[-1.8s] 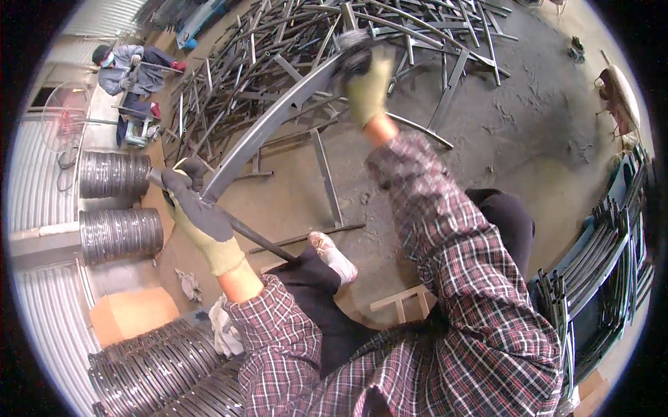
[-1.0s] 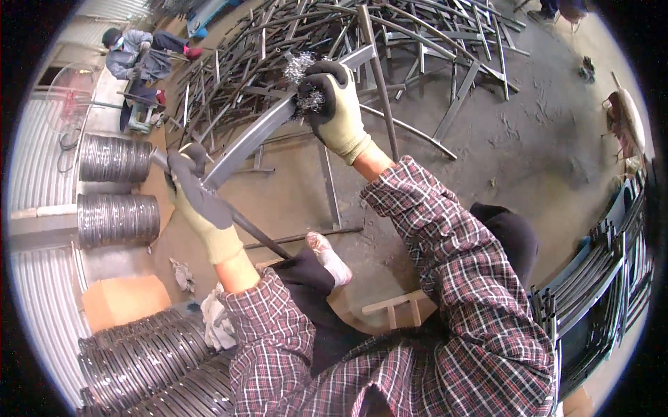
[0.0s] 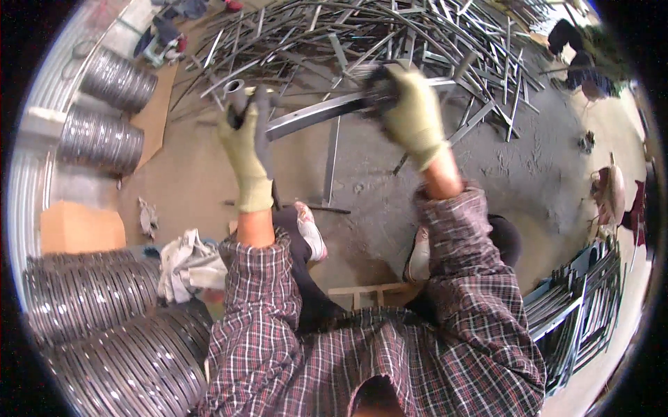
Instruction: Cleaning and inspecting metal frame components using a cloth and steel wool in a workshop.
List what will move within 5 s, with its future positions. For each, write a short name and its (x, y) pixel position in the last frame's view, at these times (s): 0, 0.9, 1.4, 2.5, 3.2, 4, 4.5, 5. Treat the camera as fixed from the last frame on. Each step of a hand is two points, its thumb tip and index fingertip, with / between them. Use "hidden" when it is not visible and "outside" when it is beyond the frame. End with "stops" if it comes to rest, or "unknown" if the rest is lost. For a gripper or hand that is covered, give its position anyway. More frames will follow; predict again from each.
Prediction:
H-shaped grey metal frame: (355, 102) (357, 236) (362, 239) (356, 238) (346, 241) (349, 247) (359, 250) (350, 252)
steel wool scrubbing wad: (376, 88) (288, 230) (297, 242) (281, 234) (369, 234) (393, 245) (389, 245) (366, 250)
left hand: (244, 103)/(245, 93) (288, 239)/(282, 225) (282, 251)/(280, 236) (278, 249)/(275, 233) (271, 247)/(266, 228) (285, 252)/(273, 237) (278, 250)/(274, 234) (277, 255)/(265, 241)
right hand: (383, 94)/(380, 74) (299, 239)/(286, 217) (307, 252)/(291, 224) (302, 241)/(291, 221) (371, 236)/(366, 221) (383, 234)/(378, 223) (392, 248)/(392, 228) (367, 252)/(369, 227)

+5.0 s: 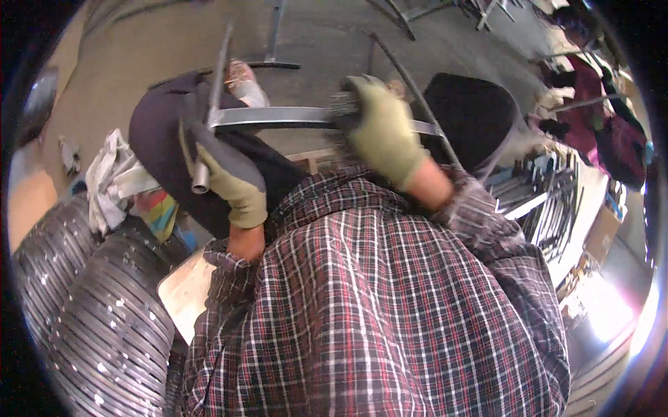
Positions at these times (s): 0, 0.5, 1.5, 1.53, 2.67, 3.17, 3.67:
H-shaped grey metal frame: (324, 117) (297, 119) (325, 113) (328, 110) outside outside outside
steel wool scrubbing wad: (344, 115) (395, 124) (411, 110) (428, 117) outside outside hidden
left hand: (214, 133)/(195, 115) (201, 131)/(199, 101) (202, 112)/(219, 90) (206, 107)/(223, 86) outside outside outside
right hand: (347, 117)/(350, 83) (388, 114)/(389, 90) (415, 113)/(420, 85) (435, 110)/(442, 85) outside outside unknown

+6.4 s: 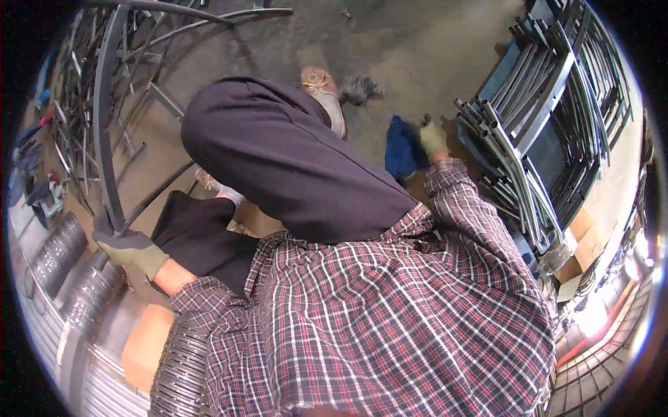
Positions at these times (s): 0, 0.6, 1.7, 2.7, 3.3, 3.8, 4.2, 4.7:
H-shaped grey metal frame: (101, 115) (119, 130) (93, 151) (100, 143) (104, 130) stops
blue cloth: (403, 148) (383, 49) (130, 99) (130, 136) (139, 33) (121, 95) outside (154, 27)
left hand: (94, 236)/(96, 217) (100, 222)/(93, 208) (96, 213)/(90, 203) (89, 210)/(82, 198) (92, 202)/(87, 190) (94, 210)/(91, 199) (95, 213)/(95, 207) (94, 207)/(95, 200)
right hand: (411, 125)/(415, 115) (378, 48)/(378, 32) (145, 119)/(134, 124) (142, 185)/(125, 181) (148, 59)/(121, 54) (143, 89)/(119, 91) outside outside/(148, 4)

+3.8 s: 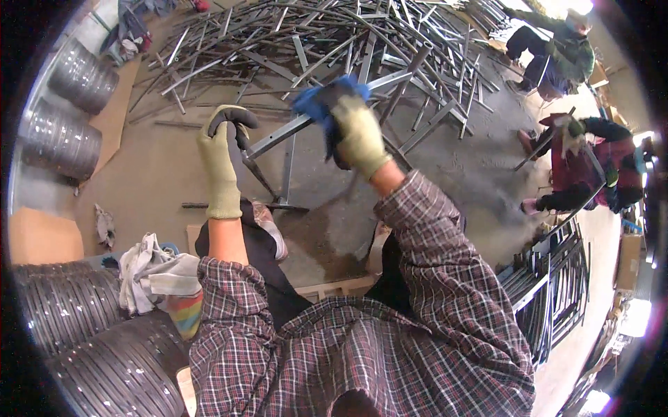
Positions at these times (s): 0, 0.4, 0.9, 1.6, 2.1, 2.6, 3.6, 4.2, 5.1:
H-shaped grey metal frame: (326, 111) (330, 110) (329, 109) (342, 122) (330, 121) (323, 121) (339, 118) (364, 110) (282, 142)
blue cloth: (330, 104) (400, 97) (376, 97) (381, 120) (323, 137) (275, 167) (289, 164) (463, 83) (370, 94)
left hand: (229, 126)/(246, 118) (229, 129)/(243, 128) (236, 125)/(248, 124) (244, 135)/(255, 140) (234, 126)/(247, 122) (236, 125)/(248, 121) (247, 119)/(260, 112) (238, 130)/(249, 125) (318, 135)/(305, 130)
right hand: (343, 123)/(335, 102) (409, 86)/(406, 79) (415, 86)/(394, 82) (423, 107)/(394, 100) (330, 123)/(319, 116) (256, 154)/(265, 143) (287, 158)/(287, 154) (416, 84)/(424, 75) (365, 89)/(370, 78)

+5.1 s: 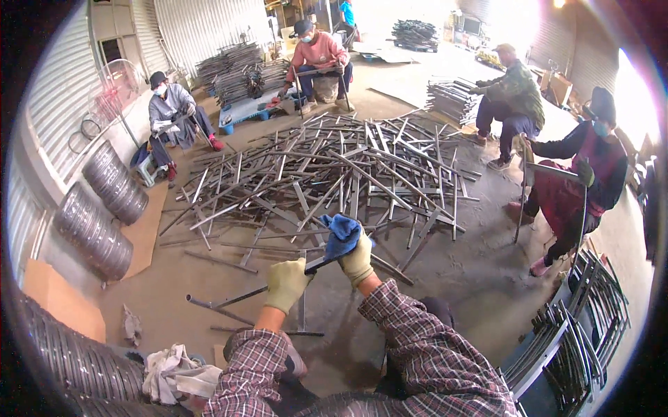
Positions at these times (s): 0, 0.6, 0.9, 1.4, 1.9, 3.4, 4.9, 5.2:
H-shaped grey metal frame: (282, 281) (280, 280) (280, 280) (280, 279) (272, 277) (188, 291) (279, 337) (290, 332)
blue cloth: (340, 236) (338, 231) (334, 226) (342, 242) (341, 231) (489, 125) (334, 305) (385, 207)
left hand: (310, 273)/(300, 271) (308, 273)/(299, 269) (308, 272)/(299, 268) (310, 273)/(300, 268) (300, 266)/(292, 262) (188, 291)/(194, 272) (282, 335)/(292, 315) (292, 324)/(303, 312)
right hand: (336, 233)/(338, 223) (333, 227)/(334, 220) (334, 225)/(333, 212) (349, 234)/(341, 226) (337, 227)/(329, 214) (502, 108)/(495, 83) (361, 253)/(319, 216) (408, 199)/(389, 179)

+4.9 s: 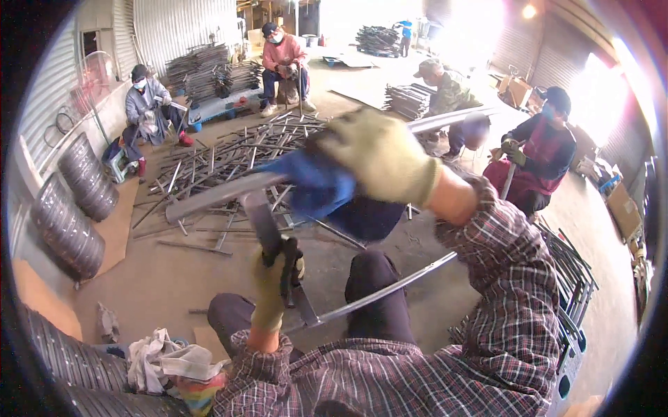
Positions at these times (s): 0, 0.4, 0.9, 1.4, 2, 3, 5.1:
H-shaped grey metal frame: (280, 255) (291, 245) (268, 262) (271, 270) (287, 257) (263, 282) (288, 280)
blue cloth: (332, 193) (358, 146) (451, 112) (456, 109) (449, 117) (490, 123) (313, 203)
left hand: (284, 249)/(289, 238) (293, 234)/(300, 230) (263, 257)/(274, 245) (274, 262)/(285, 259) (301, 256)/(305, 246) (253, 275)/(272, 272) (285, 262)/(291, 259)
right hand: (348, 157)/(326, 134) (372, 141)/(360, 128) (446, 113)/(441, 93) (460, 107)/(460, 89) (446, 117)/(444, 100) (483, 100)/(476, 90) (290, 254)/(254, 217)

